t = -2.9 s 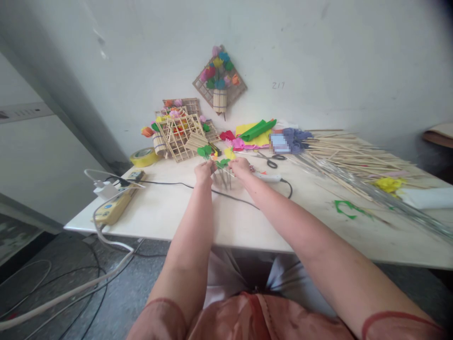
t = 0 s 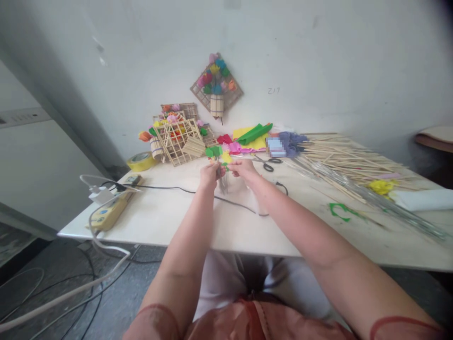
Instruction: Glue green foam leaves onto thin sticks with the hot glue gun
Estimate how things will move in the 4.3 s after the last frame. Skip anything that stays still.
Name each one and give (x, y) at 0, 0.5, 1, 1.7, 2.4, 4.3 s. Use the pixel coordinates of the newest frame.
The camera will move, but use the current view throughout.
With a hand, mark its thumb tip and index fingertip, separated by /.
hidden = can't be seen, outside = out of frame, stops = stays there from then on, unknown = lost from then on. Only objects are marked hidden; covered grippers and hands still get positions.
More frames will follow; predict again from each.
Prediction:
green foam leaves on thin sticks: (214, 154) (239, 151) (245, 151) (245, 150) (245, 149) (250, 148)
left hand: (221, 160)/(221, 163) (243, 161)/(245, 162) (252, 159)/(251, 163) (251, 161)/(250, 162) (251, 160)/(250, 162) (254, 161)/(252, 167)
right hand: (228, 166)/(229, 167) (247, 165)/(246, 166) (250, 166)/(249, 168) (249, 165)/(250, 166) (248, 165)/(247, 167) (251, 166)/(248, 172)

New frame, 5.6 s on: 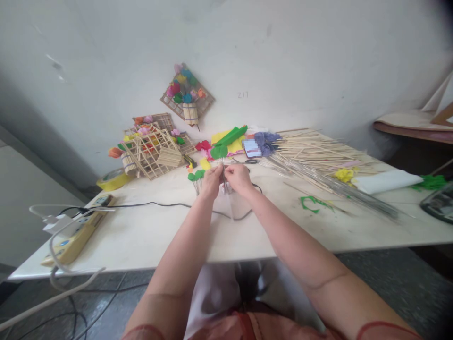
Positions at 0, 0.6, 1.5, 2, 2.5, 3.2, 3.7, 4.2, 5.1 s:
green foam leaves on thin sticks: (219, 153) (218, 153) (217, 154) (230, 161) (236, 159) (237, 161) (235, 163) (233, 163) (235, 171)
left hand: (224, 163)/(227, 170) (223, 162)/(229, 171) (221, 162)/(223, 170) (231, 171)/(231, 177) (234, 170)/(235, 179) (232, 171)/(234, 177) (232, 170)/(231, 177) (230, 169)/(230, 176) (233, 176)/(233, 182)
right hand: (226, 171)/(222, 177) (225, 170)/(222, 174) (226, 175)/(223, 178) (232, 155)/(235, 166) (231, 157)/(235, 162) (233, 156)/(238, 162) (232, 157)/(235, 163) (237, 150)/(234, 164) (233, 153)/(228, 164)

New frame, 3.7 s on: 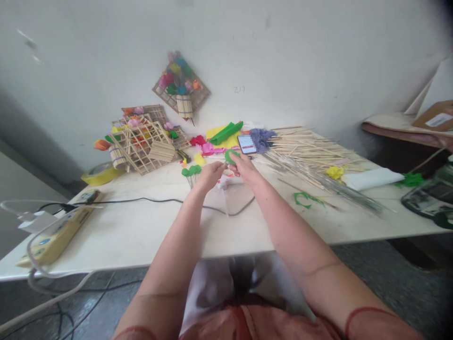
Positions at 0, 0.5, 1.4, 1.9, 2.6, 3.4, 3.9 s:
green foam leaves on thin sticks: (231, 159) (229, 159) (230, 167) (231, 169) (230, 163) (231, 165) (234, 163)

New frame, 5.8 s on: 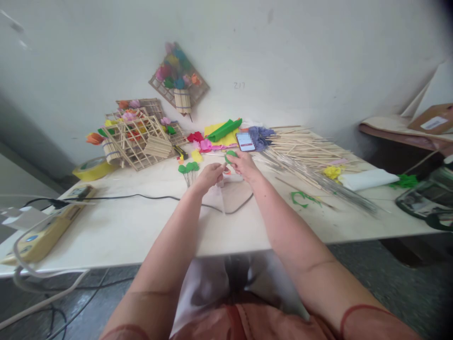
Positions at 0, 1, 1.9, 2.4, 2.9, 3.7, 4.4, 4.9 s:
green foam leaves on thin sticks: (230, 157) (233, 155) (205, 149) (210, 153) (214, 154) stops
white hot glue gun: (230, 178) (230, 178) (223, 176) (237, 153) (235, 162) stops
right hand: (226, 156)/(231, 160) (228, 151)/(234, 157) (231, 182)/(228, 173) (228, 161)/(231, 163) (225, 168)/(232, 175) stops

